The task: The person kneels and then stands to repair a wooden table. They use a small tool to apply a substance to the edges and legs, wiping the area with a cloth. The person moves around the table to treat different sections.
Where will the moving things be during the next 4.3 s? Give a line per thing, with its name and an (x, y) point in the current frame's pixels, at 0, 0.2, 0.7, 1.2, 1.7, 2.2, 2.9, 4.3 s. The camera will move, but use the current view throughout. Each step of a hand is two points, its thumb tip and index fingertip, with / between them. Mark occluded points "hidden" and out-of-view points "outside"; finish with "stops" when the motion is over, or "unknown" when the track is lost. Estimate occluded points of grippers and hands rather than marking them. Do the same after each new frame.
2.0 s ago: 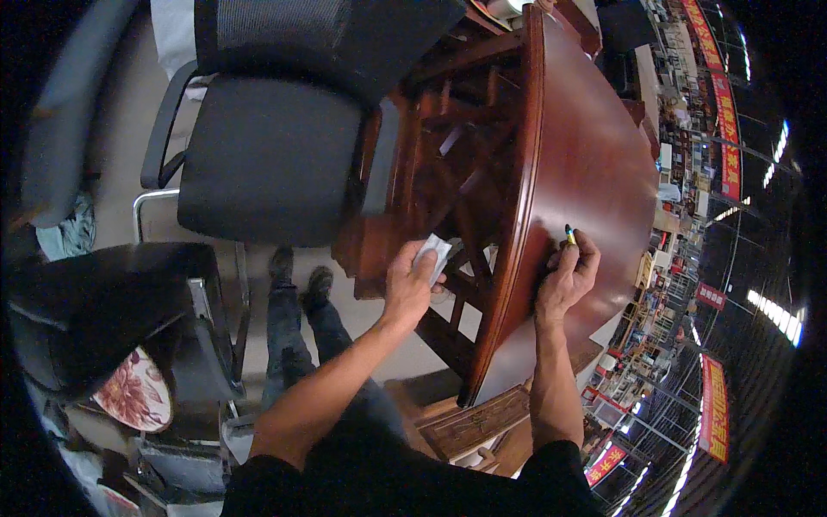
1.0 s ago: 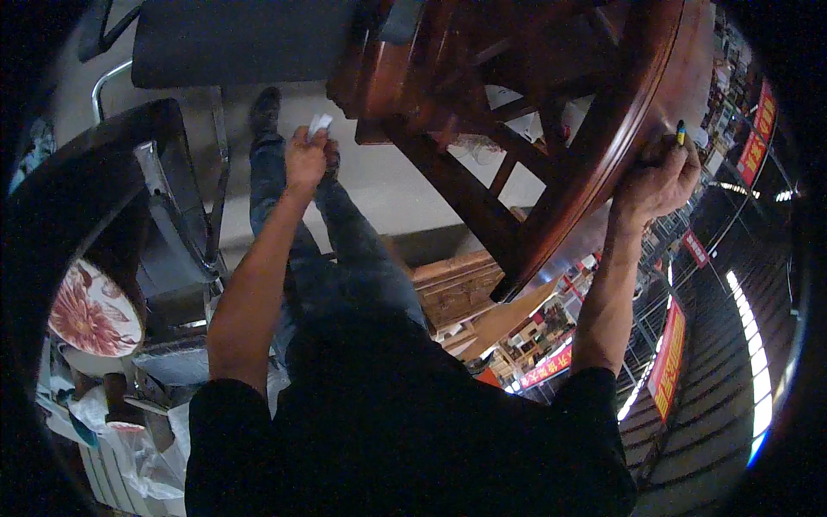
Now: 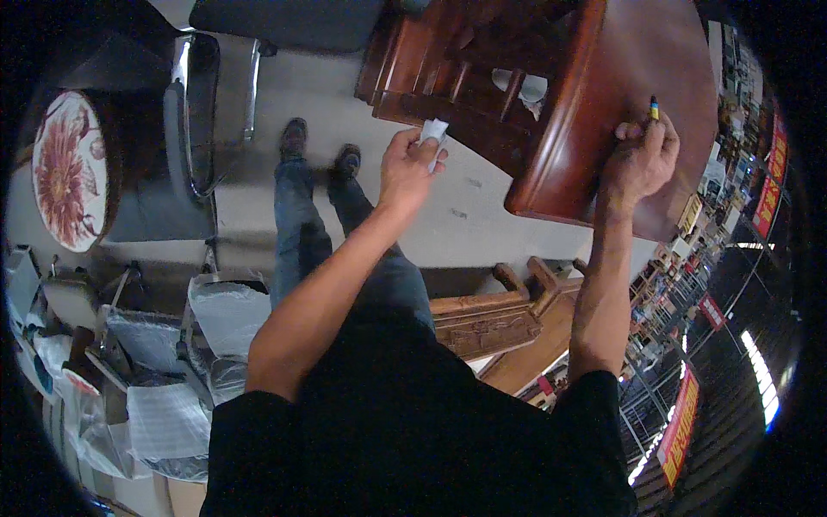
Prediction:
small folded white cloth: (433, 133) (439, 156) (461, 150) (455, 150) (381, 173) (411, 173) (409, 165) (489, 141)
small yellow and blue glue tube: (654, 110) (659, 115) (665, 117) (664, 108) (521, 127) (510, 127) (499, 127) (517, 40)
left hand: (434, 137)/(436, 138) (437, 159)/(432, 154) (459, 157)/(452, 151) (454, 154)/(448, 150) (382, 177)/(375, 179) (411, 176)/(410, 178) (410, 167)/(410, 171) (483, 154)/(475, 138)
right hand: (655, 119)/(652, 110) (663, 125)/(659, 113) (663, 125)/(661, 121) (661, 120)/(656, 113) (536, 139)/(518, 118) (521, 122)/(515, 114) (505, 121)/(508, 112) (526, 38)/(519, 31)

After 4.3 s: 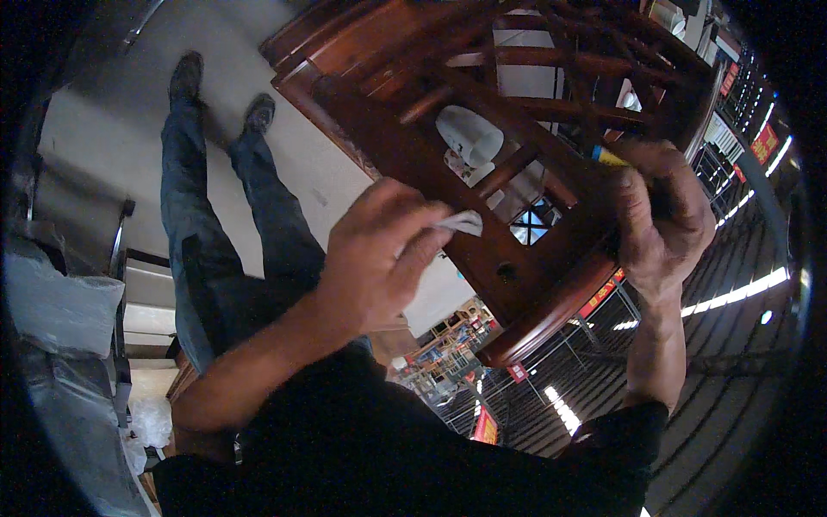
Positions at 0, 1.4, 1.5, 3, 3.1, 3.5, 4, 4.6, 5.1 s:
small folded white cloth: (460, 224) (364, 156) (343, 156) (330, 177) (333, 175) (330, 170) (332, 166) (336, 162) (338, 159)
small yellow and blue glue tube: (607, 158) (606, 147) (602, 144) (412, 160) (411, 159) (416, 156) (417, 158) (414, 165) (412, 163)
left hand: (440, 235)/(443, 211) (365, 190)/(376, 174) (337, 179)/(348, 168) (323, 185)/(319, 178) (323, 184)/(319, 176) (323, 180)/(317, 171) (325, 177)/(318, 168) (328, 173)/(321, 163) (329, 171)/(324, 162)
right hand: (622, 167)/(619, 153) (621, 158)/(621, 140) (619, 156)/(618, 138) (418, 157)/(424, 148) (417, 157)/(424, 148) (425, 157)/(423, 147) (427, 161)/(422, 150) (427, 163)/(420, 153) (426, 160)/(415, 151)

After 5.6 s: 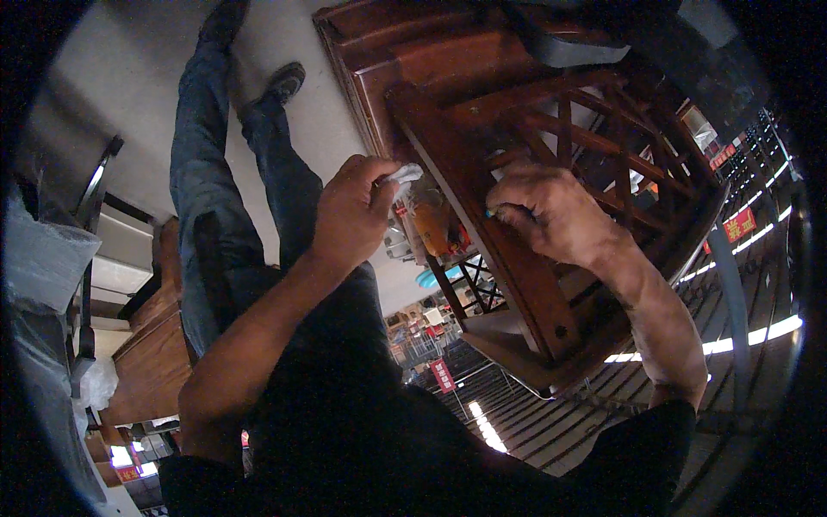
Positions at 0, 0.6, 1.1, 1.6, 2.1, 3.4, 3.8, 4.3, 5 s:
small folded white cloth: (406, 173) (414, 178) (490, 224) (498, 243) (427, 229) (438, 217) (439, 211) (443, 208) (445, 205)
small yellow and blue glue tube: (494, 211) (501, 187) (542, 117) (522, 172) (510, 196) (513, 193) (517, 195) (518, 197) (511, 198)
left hand: (394, 183)/(390, 171) (403, 186)/(403, 172) (465, 251)/(487, 223) (470, 275)/(495, 246) (412, 240)/(420, 220) (422, 228)/(429, 207) (421, 223)/(429, 203) (424, 221)/(434, 201) (428, 218)/(436, 198)
right hand: (508, 213)/(498, 204) (517, 188)/(512, 178) (552, 125)/(548, 116) (533, 169)/(531, 166) (520, 195)/(517, 192) (520, 189)/(519, 186) (534, 200)/(526, 191) (532, 196)/(526, 190) (520, 190)/(517, 188)

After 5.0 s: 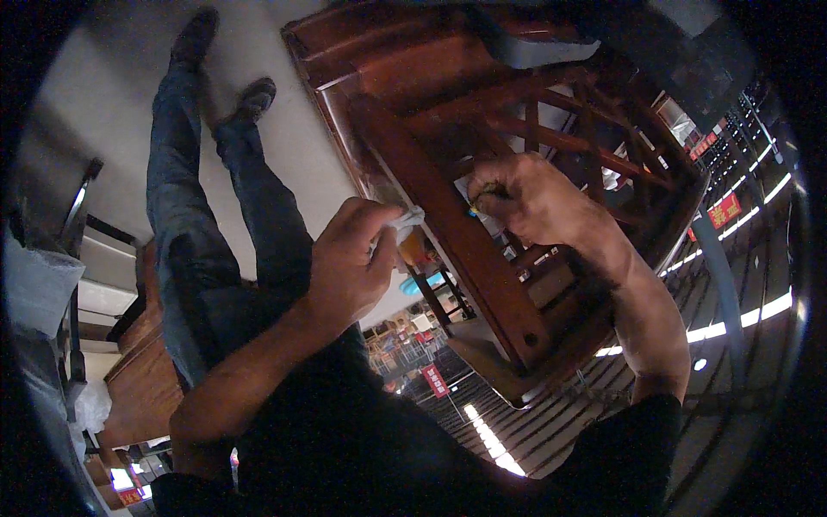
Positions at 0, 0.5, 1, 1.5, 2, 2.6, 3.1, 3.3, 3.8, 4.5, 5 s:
small folded white cloth: (408, 218) (470, 208) (475, 224) (504, 264) (484, 253) (459, 201) (256, 173) (235, 181) (238, 187) (227, 179) (247, 178)
small yellow and blue glue tube: (474, 208) (585, 99) (625, 75) (633, 71) (629, 59) (678, 70) (691, 257) (681, 303) (572, 375) (552, 190) (524, 189)
left hand: (392, 233)/(399, 212) (449, 231)/(473, 213) (450, 228)/(462, 219) (467, 264)/(497, 249) (449, 252)/(468, 234) (432, 204)/(447, 193) (242, 173)/(247, 165) (229, 184)/(233, 175) (237, 176)/(244, 173) (225, 170)/(229, 171) (249, 181)/(250, 176)
right hand: (483, 199)/(481, 197) (597, 102)/(586, 93) (641, 89)/(630, 75) (677, 77)/(669, 68) (659, 76)/(647, 61) (694, 93)/(687, 75) (735, 160)/(731, 144) (676, 310)/(680, 298) (561, 386)/(593, 366) (564, 193)/(561, 180) (537, 190)/(530, 181)

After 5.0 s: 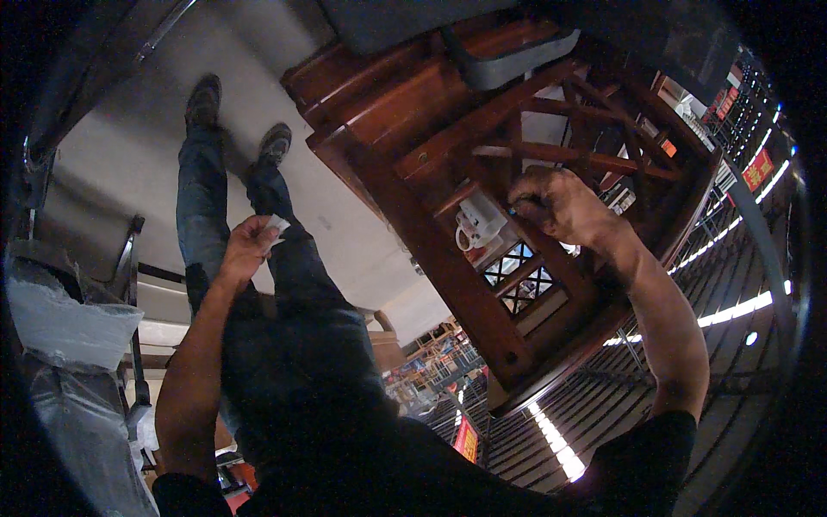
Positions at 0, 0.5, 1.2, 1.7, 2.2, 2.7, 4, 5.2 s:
small yellow and blue glue tube: (514, 209) (517, 200) (520, 193) (518, 187) (525, 196) (529, 189) (527, 184) (528, 118)
right hand: (528, 209)/(520, 200) (526, 206)/(520, 197) (523, 206)/(520, 197) (521, 202)/(521, 197) (531, 186)/(531, 178) (539, 180)/(527, 176) (540, 184)/(529, 176) (541, 120)/(537, 113)

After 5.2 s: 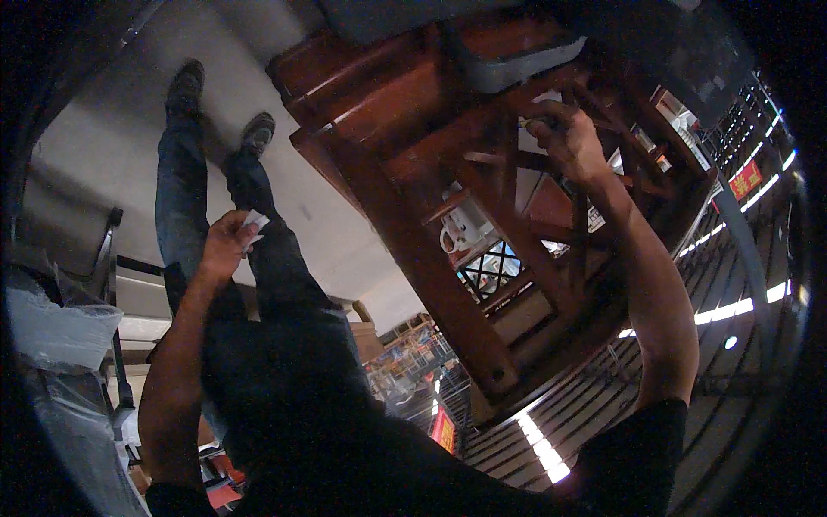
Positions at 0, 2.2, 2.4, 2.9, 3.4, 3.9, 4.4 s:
small folded white cloth: (255, 224) (251, 208) (329, 144) (482, 111) (479, 105) (392, 151) (392, 150)
small yellow and blue glue tube: (525, 123) (530, 126) (672, 170) (683, 262) (681, 265) (604, 163) (533, 125)
left hand: (255, 225)/(254, 217) (253, 211)/(253, 204) (330, 151)/(323, 137) (480, 110)/(476, 104) (476, 107)/(468, 103) (390, 154)/(382, 146) (391, 153)/(384, 145)
right hand: (538, 127)/(534, 119) (535, 126)/(534, 116) (679, 184)/(674, 163) (686, 280)/(687, 257) (685, 283)/(686, 262) (618, 167)/(610, 157) (538, 126)/(538, 127)

